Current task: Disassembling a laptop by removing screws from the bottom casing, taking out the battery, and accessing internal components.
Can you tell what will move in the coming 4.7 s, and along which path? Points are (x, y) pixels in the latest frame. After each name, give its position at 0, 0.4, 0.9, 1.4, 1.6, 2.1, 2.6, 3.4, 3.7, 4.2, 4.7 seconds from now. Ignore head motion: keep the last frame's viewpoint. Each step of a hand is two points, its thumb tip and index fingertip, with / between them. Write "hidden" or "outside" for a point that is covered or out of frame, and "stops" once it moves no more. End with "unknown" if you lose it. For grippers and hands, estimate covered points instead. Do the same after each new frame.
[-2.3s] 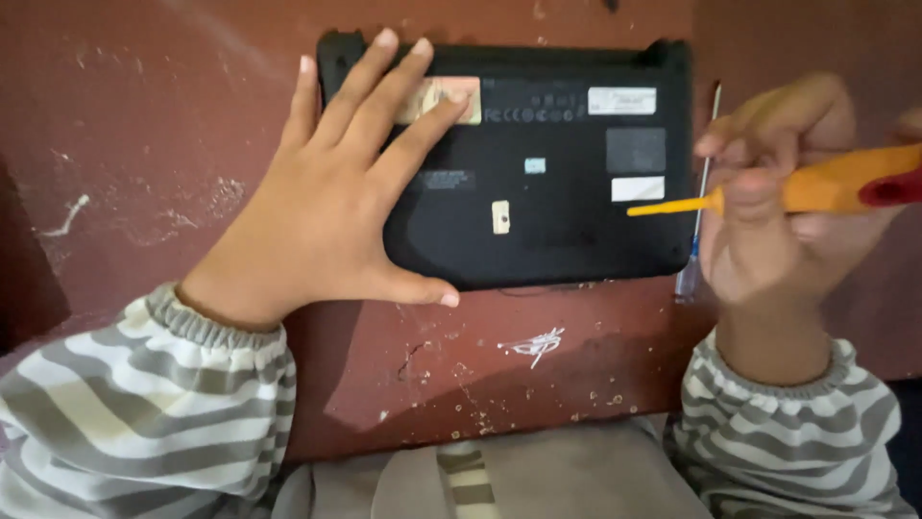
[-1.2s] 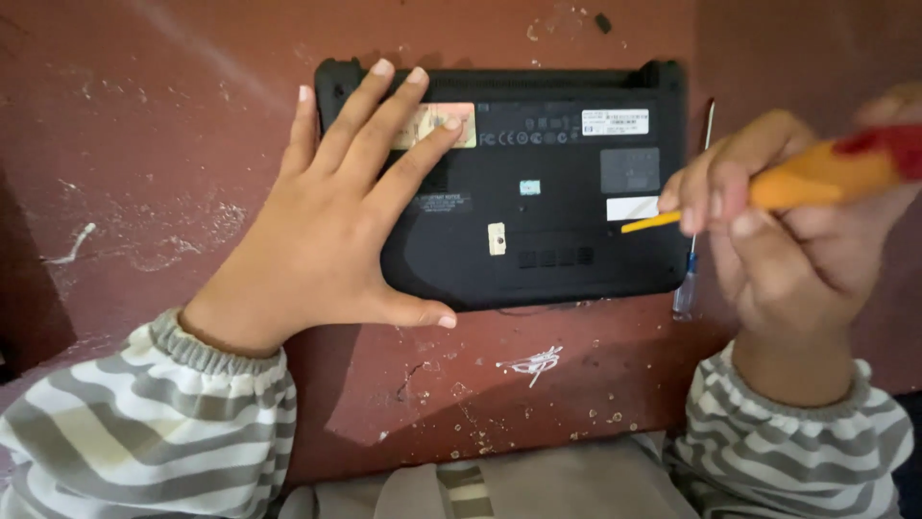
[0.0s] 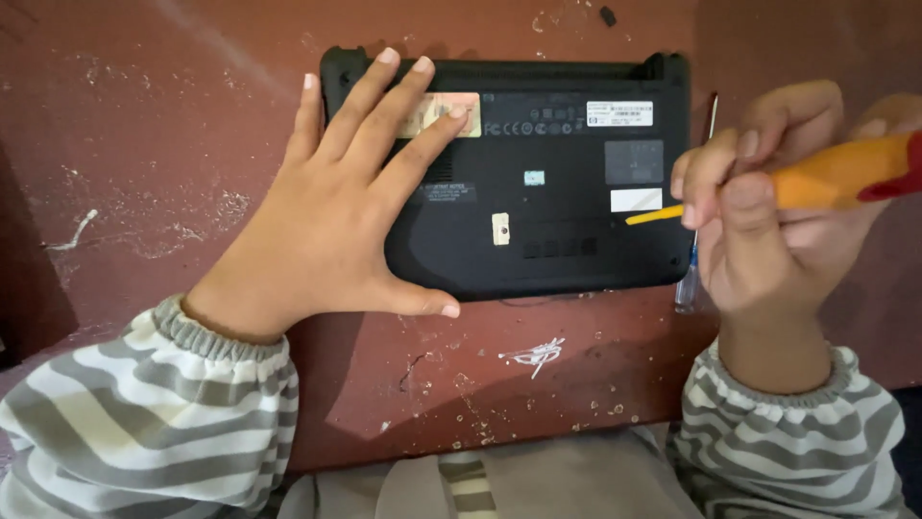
orange screwdriver with red cap: (800, 186) (758, 140) (791, 184) (779, 166) (796, 183) (763, 187) (798, 192) (754, 183) (783, 200) (782, 184) (849, 189)
right hand: (744, 167)/(831, 137) (747, 167)/(813, 69) (764, 188)/(813, 141) (764, 191)/(783, 128) (775, 211)/(792, 162) (751, 210)/(778, 128) (770, 197)/(830, 152) (771, 204)/(792, 125) (728, 203)/(786, 175) (740, 203)/(783, 148) (816, 189)/(886, 149)

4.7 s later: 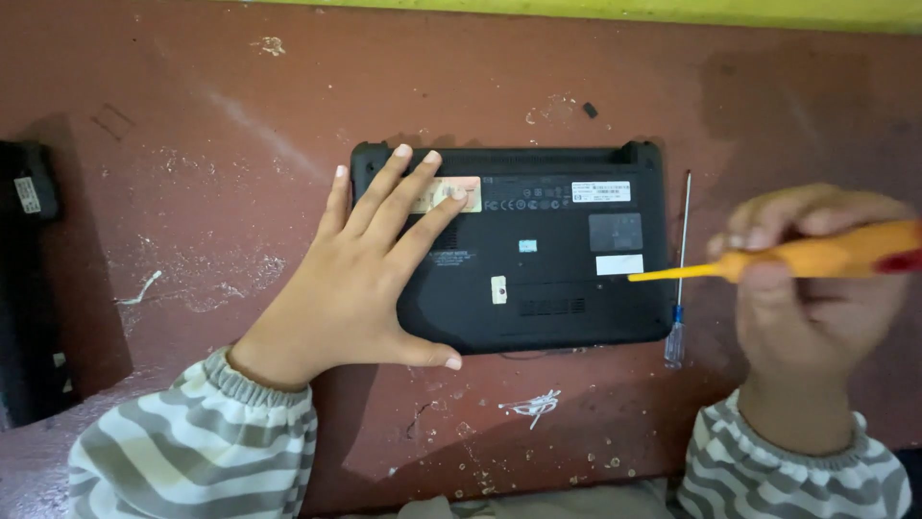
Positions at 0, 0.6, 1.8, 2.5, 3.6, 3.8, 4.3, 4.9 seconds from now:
orange screwdriver with red cap: (785, 262) (616, 265) (570, 283) (587, 280) (582, 230) (557, 238) (559, 228) (552, 224)
left hand: (464, 368)/(463, 196) (464, 368)/(461, 202) (464, 372)/(456, 203) stops
right hand: (758, 262)/(811, 231) (583, 282)/(633, 229) (532, 291)/(551, 248) (541, 279)/(597, 209) (544, 265)/(583, 198) (530, 276)/(539, 223) (535, 264)/(541, 208) (518, 262)/(531, 224)

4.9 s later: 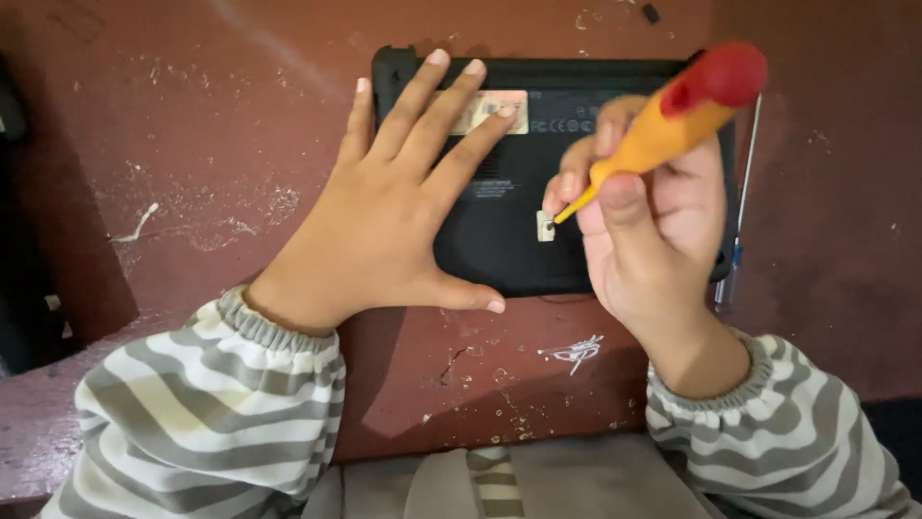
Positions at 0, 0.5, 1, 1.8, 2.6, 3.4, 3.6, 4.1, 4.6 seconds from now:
orange screwdriver with red cap: (658, 133) (663, 158) (657, 138) (648, 139) (671, 114) (632, 159) (658, 157) (620, 189) (698, 158)
left hand: (515, 310)/(507, 115) (511, 319)/(499, 113) (517, 310)/(509, 112) (504, 317)/(494, 113) (518, 309)/(509, 109) (507, 314)/(497, 110) (510, 311)/(499, 112) (496, 321)/(500, 117) (503, 314)/(496, 115)
right hand: (613, 181)/(623, 137) (629, 197)/(646, 121) (632, 182)/(614, 135) (630, 174)/(621, 111) (654, 154)/(617, 105) (612, 196)/(581, 144) (656, 197)/(610, 147) (580, 214)/(585, 172) (673, 205)/(657, 181)

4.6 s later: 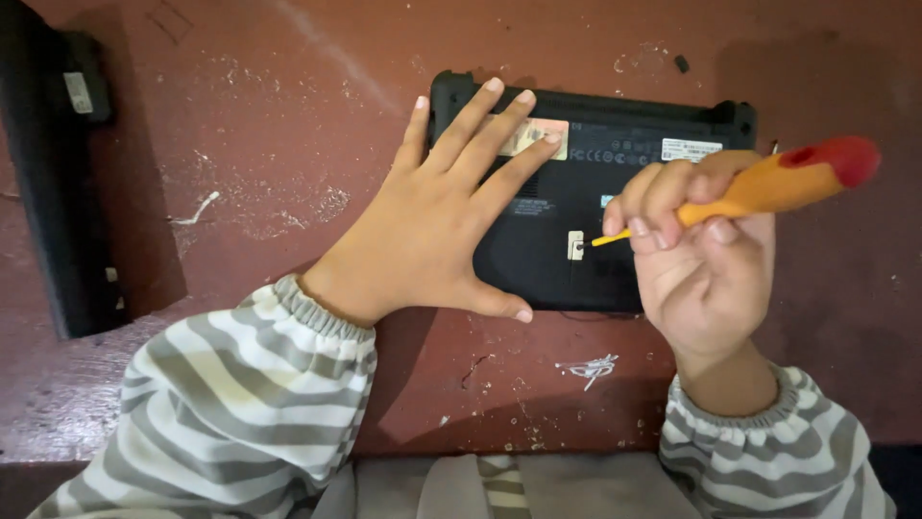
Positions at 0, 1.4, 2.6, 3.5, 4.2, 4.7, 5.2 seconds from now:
orange screwdriver with red cap: (739, 196) (789, 228) stops
small black memory cover panel: (611, 270) (611, 270) (611, 270) (642, 287) (186, 183) (170, 190) (157, 192)
left hand: (536, 325)/(550, 144) (526, 320)/(569, 145) (536, 313)/(564, 137) (636, 286)/(627, 274) (186, 221)/(191, 234) (208, 239)/(129, 182) (184, 252)/(135, 211)
right hand: (713, 236)/(699, 213) outside outside outside unknown

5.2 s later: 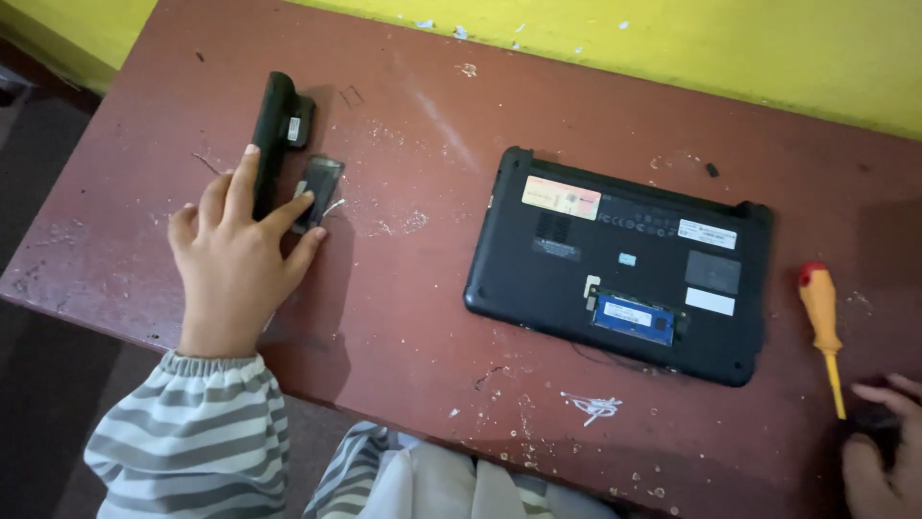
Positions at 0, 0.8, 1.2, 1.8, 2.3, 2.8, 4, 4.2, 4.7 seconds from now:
small black memory cover panel: (316, 193) (293, 201) stops
blue RAM module: (634, 317) (634, 317) (634, 317) (641, 306) (646, 292) (655, 322) (342, 203) (302, 188) (299, 205)
left hand: (318, 234)/(300, 201) (293, 242)/(282, 204) (349, 245)/(332, 192) (588, 334)/(609, 290) (618, 323)/(616, 274) (640, 308)/(619, 306) (279, 194)/(274, 209) (297, 206)/(299, 224) (469, 323)/(483, 229)
right hand: (861, 444)/(858, 389) (798, 371)/(829, 337) (791, 320)/(807, 278) (707, 300)/(685, 322) (742, 303)/(744, 305) (742, 296)/(757, 294) (737, 293)/(759, 291) (739, 290)/(768, 288) (891, 398)/(915, 383)

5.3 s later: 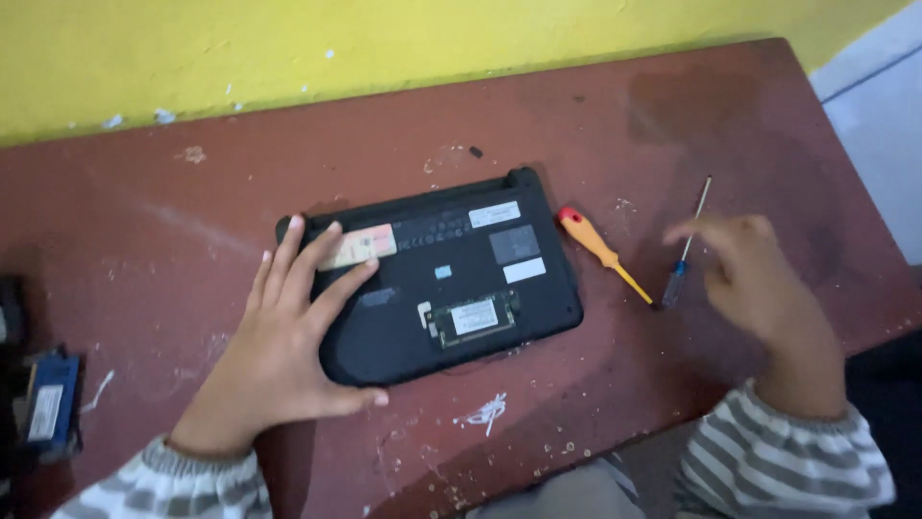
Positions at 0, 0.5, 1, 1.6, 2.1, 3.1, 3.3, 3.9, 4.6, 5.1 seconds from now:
orange screwdriver with red cap: (606, 255) (592, 241) (670, 270) (662, 289) (622, 325) (640, 280) (642, 276) (656, 283) (651, 283) (631, 279)
left hand: (389, 402)/(372, 266) (387, 407)/(366, 265) (393, 396)/(372, 257) (401, 386)/(379, 247) (396, 401)/(372, 260) (383, 413)/(355, 271) (383, 413)/(356, 269) (388, 407)/(358, 268) (393, 399)/(361, 258) (397, 399)/(365, 260)
right hand: (722, 275)/(663, 239) (597, 260)/(586, 206) (640, 285)/(713, 213) (617, 298)/(703, 239) (607, 326)/(643, 254) (609, 292)/(648, 264) (617, 293)/(643, 253) (613, 274)/(664, 275) (617, 283)/(644, 253) (606, 283)/(612, 261)

